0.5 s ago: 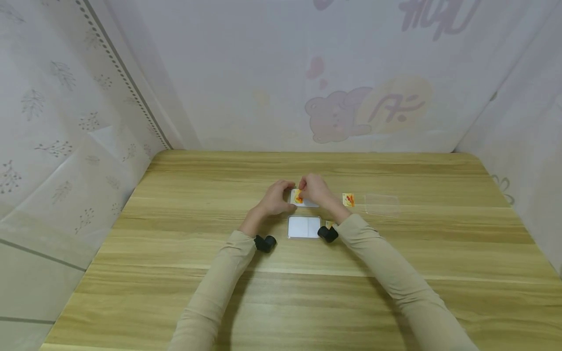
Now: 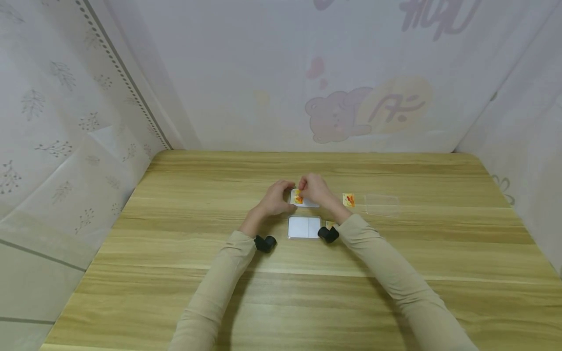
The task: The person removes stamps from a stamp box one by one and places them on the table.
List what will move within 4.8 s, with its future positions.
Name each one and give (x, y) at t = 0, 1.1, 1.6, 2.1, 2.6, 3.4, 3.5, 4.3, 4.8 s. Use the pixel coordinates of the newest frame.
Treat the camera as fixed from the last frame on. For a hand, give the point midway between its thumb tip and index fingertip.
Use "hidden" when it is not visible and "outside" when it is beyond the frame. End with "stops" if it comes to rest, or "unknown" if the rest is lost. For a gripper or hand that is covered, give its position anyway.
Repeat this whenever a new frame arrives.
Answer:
yellow and orange stamp: (298, 196) (309, 194) (319, 193) (327, 194) (331, 195) stops
right hand: (294, 193) (304, 187) (315, 187) (322, 188) (327, 189) (329, 193) (329, 193) (339, 187) (357, 189)

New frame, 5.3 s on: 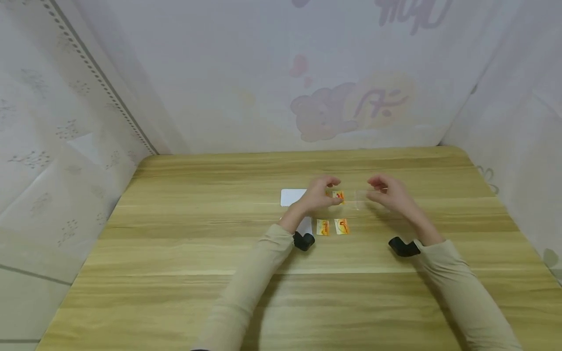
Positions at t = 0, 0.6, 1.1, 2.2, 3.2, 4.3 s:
clear plastic box lid: (371, 200) (371, 200) (373, 199) (363, 196) (339, 189) (313, 189)
left hand: (335, 192) (356, 198) (357, 197) (348, 194) (324, 189) (297, 189)
right hand: (363, 188) (374, 198) (376, 200) (366, 196) (343, 191) (316, 189)

